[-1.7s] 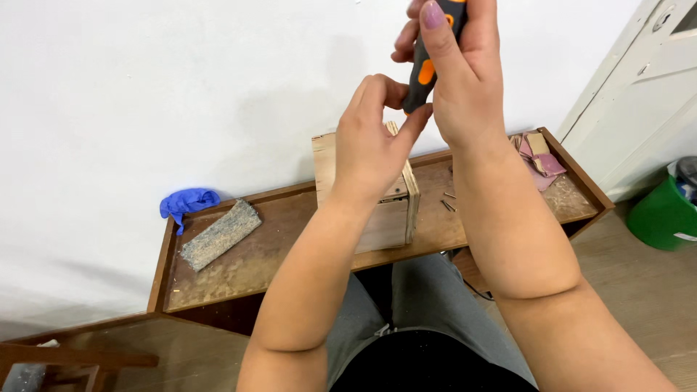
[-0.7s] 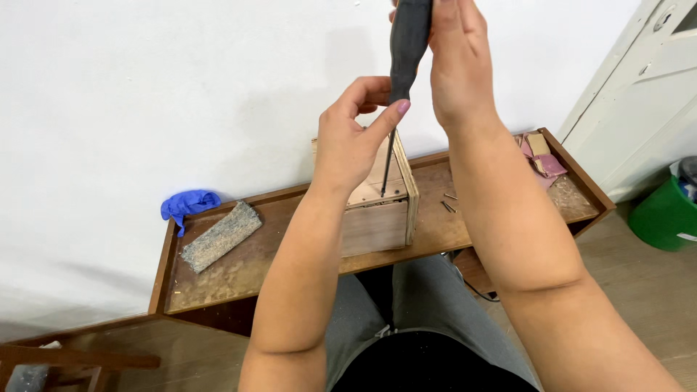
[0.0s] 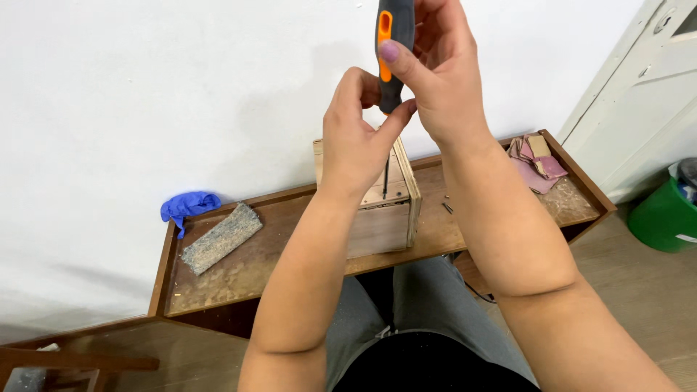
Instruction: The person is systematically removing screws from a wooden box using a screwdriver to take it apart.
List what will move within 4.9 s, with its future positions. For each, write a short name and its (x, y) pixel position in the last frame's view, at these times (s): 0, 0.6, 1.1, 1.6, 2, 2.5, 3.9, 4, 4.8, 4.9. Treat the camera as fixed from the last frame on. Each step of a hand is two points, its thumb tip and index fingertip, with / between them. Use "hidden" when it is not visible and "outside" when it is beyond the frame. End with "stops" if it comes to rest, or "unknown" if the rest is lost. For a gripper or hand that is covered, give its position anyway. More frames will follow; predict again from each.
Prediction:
black and orange screwdriver: (390, 103) (391, 102) (385, 101) (393, 106) (390, 108) (384, 107) (339, 102) (335, 103) stops
left hand: (409, 105)/(379, 103) (402, 107)/(401, 97) (391, 103)/(402, 89) (406, 108)/(396, 95) (402, 107)/(397, 92) (401, 109)/(390, 94) (347, 93)/(343, 80) (345, 94)/(341, 79) (342, 100)/(335, 81) (343, 101)/(336, 82)
right hand: (383, 41)/(396, 14) (405, 48)/(374, 16) (411, 40)/(389, 8) (408, 50)/(392, 8) (416, 47)/(397, 15) (418, 65)/(382, 52) (379, 191)/(376, 190) (377, 190)/(375, 192) (384, 186)/(378, 190) (388, 183)/(380, 185)

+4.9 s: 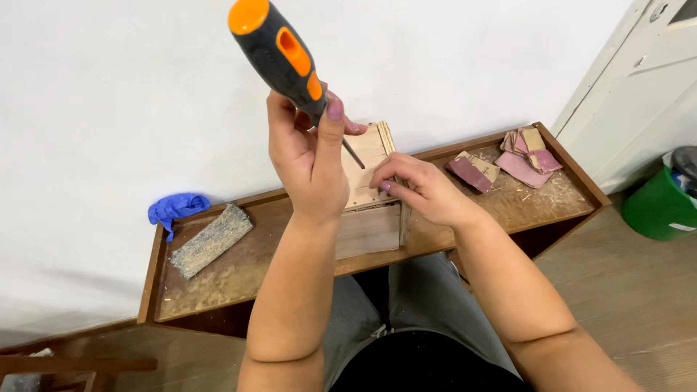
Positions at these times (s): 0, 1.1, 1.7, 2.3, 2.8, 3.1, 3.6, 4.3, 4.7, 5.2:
black and orange screwdriver: (319, 111) (371, 121) (376, 126) (379, 132) (403, 125) (387, 126) (382, 103) (389, 103) (383, 115) (394, 111)
dark screw: (379, 192) hidden hidden hidden (440, 209) stops
left hand: (329, 105)/(321, 85) (382, 116)/(376, 107) (390, 117)/(380, 106) (406, 119)/(372, 125) (413, 130)/(390, 131) (394, 135)/(391, 122) (388, 104)/(388, 93) (403, 102)/(385, 85) (403, 106)/(387, 94) (399, 113)/(387, 92)
right hand: (381, 185)/(374, 187) (431, 200)/(431, 198) (432, 200)/(431, 198) (430, 193)/(431, 188) (385, 84)/(402, 12) (348, 41)/(372, 31) outside/(343, 13) (379, 27)/outside (361, 59)/(375, 7) (368, 55)/outside

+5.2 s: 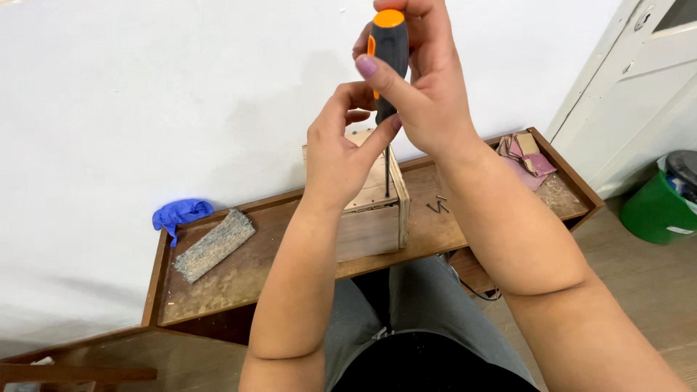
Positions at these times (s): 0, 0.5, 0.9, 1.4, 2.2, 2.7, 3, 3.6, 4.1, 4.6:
black and orange screwdriver: (387, 114) (378, 117) (379, 118) (381, 120) (358, 112) (305, 120) (297, 125) (282, 131) (289, 132) (294, 130)
left hand: (391, 116)/(380, 97) (383, 118)/(385, 103) (384, 123)/(386, 102) (391, 125)/(386, 111) (379, 119)/(368, 97) (325, 121)/(311, 101) (313, 124)/(298, 104) (297, 128)/(284, 110) (302, 129)/(290, 111) (309, 127)/(295, 110)
right hand: (360, 62)/(378, 11) (384, 54)/(366, 25) (374, 67)/(369, 14) (378, 73)/(372, 25) (392, 200)/(398, 192) (389, 193)/(395, 190) (388, 194)/(394, 190) (395, 198)/(390, 193) (388, 198)/(385, 193) (389, 196)/(388, 194)

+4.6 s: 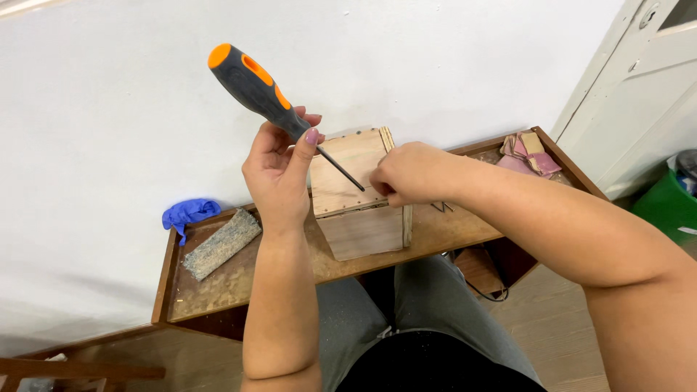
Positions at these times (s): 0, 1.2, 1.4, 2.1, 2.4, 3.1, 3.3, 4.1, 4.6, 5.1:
black and orange screwdriver: (301, 131) (305, 133) (306, 133) (302, 136) (348, 148) (481, 260) (521, 246) (478, 271) (480, 271) (485, 254)
plywood box: (358, 194) (358, 194) (358, 194) (358, 194) (358, 194) (358, 194) (361, 186) (343, 191) stops
dark screw: hidden (390, 194) hidden hidden hidden (448, 192) stops
left hand: (315, 128)/(301, 112) (319, 131)/(306, 113) (320, 131)/(306, 113) (316, 133)/(302, 115) (366, 152)/(352, 126) (458, 247)/(463, 235) (419, 204)/(410, 182) (378, 223)/(377, 202) stops
right hand: (394, 196)/(393, 194) (391, 198)/(389, 196) (391, 192)/(392, 190) (436, 176)/(435, 169) (453, 204)/(454, 199) (494, 284)/(479, 268) (527, 268)/(519, 250) (495, 281)/(477, 277) (496, 277)/(479, 279) (501, 267)/(486, 251)

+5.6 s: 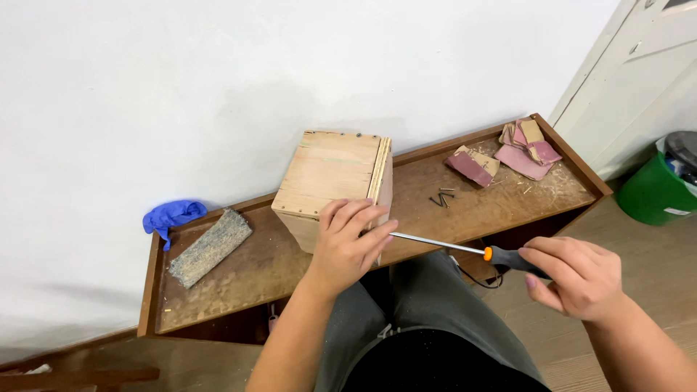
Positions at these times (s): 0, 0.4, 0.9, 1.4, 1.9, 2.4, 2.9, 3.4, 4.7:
left hand: (390, 231)/(393, 225) (390, 233)/(388, 230) (386, 232)/(385, 226) (384, 230)/(385, 225) (383, 228)/(384, 226) (375, 230)/(380, 229) (372, 226)/(377, 227) (370, 224)/(375, 231) (367, 229)/(375, 229)
right hand: (527, 275)/(523, 253) (542, 253)/(513, 255) (529, 278)/(520, 253) (536, 287)/(532, 259) (537, 286)/(532, 260) (533, 288)/(529, 260) (522, 286)/(521, 258) (533, 283)/(532, 252) (529, 284)/(524, 255)

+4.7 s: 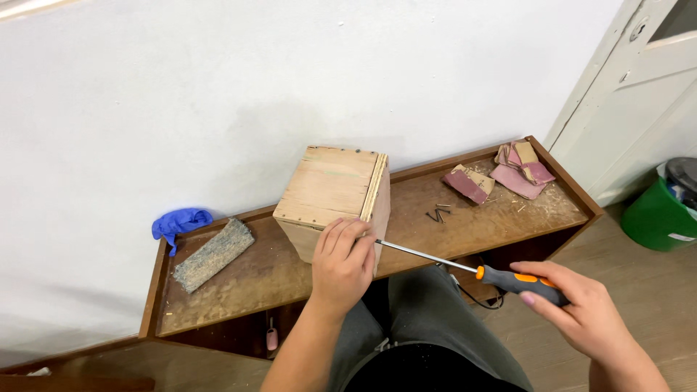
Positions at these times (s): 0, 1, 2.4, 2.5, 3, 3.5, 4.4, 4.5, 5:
black and orange screwdriver: (485, 273) (488, 280) (395, 237) (396, 238) (397, 240) (398, 251) (402, 243) (401, 245) (405, 249)
left hand: (365, 237)/(373, 238) (369, 233)/(376, 240) (374, 242)/(368, 219) stops
right hand: (523, 298)/(518, 270) (518, 308)/(525, 286) (371, 237)/(373, 241) (372, 239)/(375, 238) (374, 240)/(378, 238) (376, 239)/(377, 242) (376, 244)/(383, 242) stops

